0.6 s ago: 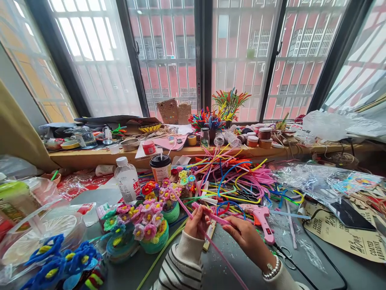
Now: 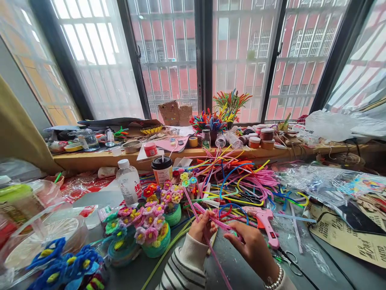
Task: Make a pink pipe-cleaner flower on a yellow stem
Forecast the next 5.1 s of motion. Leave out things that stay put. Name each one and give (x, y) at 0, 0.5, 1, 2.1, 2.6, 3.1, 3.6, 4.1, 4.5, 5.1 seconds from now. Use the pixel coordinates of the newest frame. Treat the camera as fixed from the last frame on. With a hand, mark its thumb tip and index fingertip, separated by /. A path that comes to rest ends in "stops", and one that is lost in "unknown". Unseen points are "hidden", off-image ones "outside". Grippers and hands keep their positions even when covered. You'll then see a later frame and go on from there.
folded pink pipe cleaner: (216, 221) (214, 219) (224, 216) (230, 215) (231, 215) (221, 198) (218, 195) (215, 194) (215, 190) (210, 185)
flat pale yellow craft tool: (212, 242) (212, 242) (212, 242) (212, 242) (212, 242) (212, 242) (210, 240) (231, 213) (220, 203) (224, 207)
left hand: (209, 209)/(212, 215) (207, 208)/(211, 215) (210, 211)/(215, 221) (214, 214)/(217, 217) (214, 213)/(214, 220) (202, 209)/(205, 217) (201, 210)/(203, 217) (199, 210)/(203, 210) stops
right hand: (226, 235)/(225, 232) (228, 233)/(231, 242) (243, 214)/(238, 210) (249, 210)/(248, 207) (253, 209)/(252, 206) (228, 229)/(223, 228) (220, 236)/(211, 233) (232, 219)/(231, 216) (227, 224)/(222, 203) (265, 234)/(273, 228)

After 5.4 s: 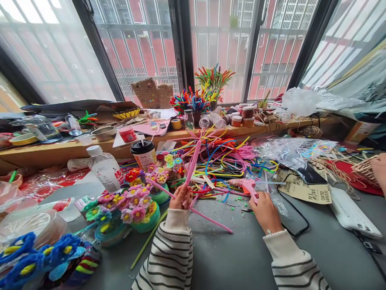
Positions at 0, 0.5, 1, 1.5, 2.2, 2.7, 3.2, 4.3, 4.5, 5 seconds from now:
pink hot glue gun: (248, 186) (251, 182) (259, 178) (274, 184) hidden hidden hidden (271, 188) stops
large black-handled scissors: hidden (230, 174) (230, 174) (230, 174) (230, 174) (230, 174) (230, 174) (230, 174) (230, 174) (233, 165)
right hand: (253, 197)/(255, 197) (255, 194)/(257, 191) (257, 190)/(256, 191) (276, 195)/(278, 193) (234, 170)/(234, 168) (229, 172)/(230, 170) unknown

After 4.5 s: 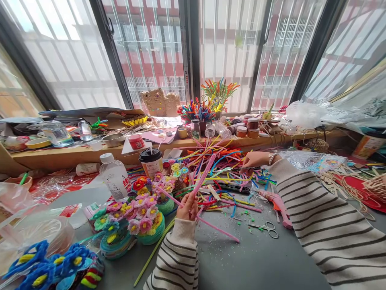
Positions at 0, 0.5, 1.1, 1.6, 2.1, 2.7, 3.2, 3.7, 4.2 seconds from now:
large black-handled scissors: (238, 186) (240, 177) (244, 186) (247, 185) (237, 190) (222, 200) (220, 195) stops
right hand: (241, 173)/(245, 174) (244, 182)/(243, 193) (243, 198)/(240, 198) (243, 196)/(243, 199) (232, 203)/(232, 203) (231, 221)/(220, 209) (239, 215)/(222, 216) (244, 214)/(225, 215) (241, 213)/(225, 217)

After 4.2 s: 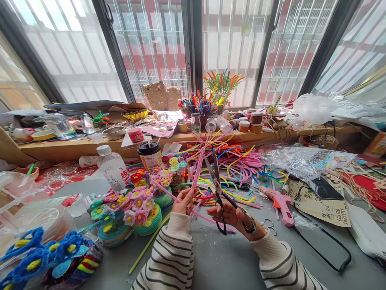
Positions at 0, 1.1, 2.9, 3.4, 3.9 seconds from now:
folded pink pipe cleaner: (198, 168) (220, 179) (200, 170) (202, 169) (204, 169)
large black-handled scissors: (218, 189) (238, 180) (234, 202) stops
black smartphone: (324, 188) (324, 188) (324, 188) (324, 188) (326, 175)
left hand: (192, 191)/(192, 191) (206, 197)/(206, 197) (191, 190)/(192, 190) stops
right hand: (237, 210)/(220, 213) (266, 198)/(240, 203) (289, 191)/(292, 195) unknown

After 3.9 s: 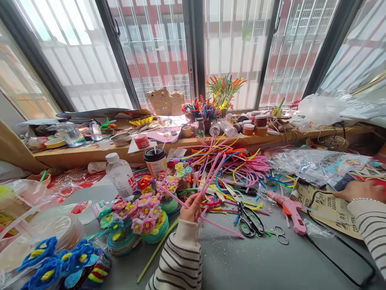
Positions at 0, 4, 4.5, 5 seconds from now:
folded pink pipe cleaner: (210, 174) (211, 180) (220, 183) (229, 196)
long pink pipe cleaner: (201, 217) (205, 225) (206, 225) (208, 229)
black smartphone: (342, 184) (313, 185) stops
left hand: (201, 196)/(201, 196) (204, 198)/(203, 199) (209, 199)/(208, 201) (217, 205)/(214, 206)

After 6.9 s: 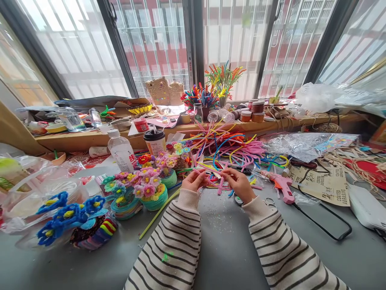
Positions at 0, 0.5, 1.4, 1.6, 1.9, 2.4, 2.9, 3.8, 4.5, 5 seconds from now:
folded pink pipe cleaner: (208, 169) (209, 175) (192, 165) (193, 164) (199, 169) (202, 158) (200, 159) (202, 162) (218, 165) (215, 163)
large black-handled scissors: (237, 197) (237, 197) (237, 197) (237, 188) (236, 186) (242, 178) (230, 168) (222, 172) (233, 162) (231, 162)
left hand: (206, 174)/(205, 171) (204, 172)/(205, 171) (194, 169)/(196, 170) (192, 168)/(192, 168) (192, 169)/(192, 170) (195, 171)/(193, 171) (193, 171)/(190, 172) (198, 171)/(196, 171) (212, 182)/(212, 182) (208, 180)/(209, 178)
right hand: (222, 175)/(220, 176) (218, 181)/(214, 180) (239, 173)/(238, 173) (237, 189)/(244, 190) (235, 192)/(240, 192) (241, 180)/(242, 184) (247, 179)/(230, 181) (244, 183)/(224, 187) (256, 173)/(233, 178) (257, 174)/(231, 179)

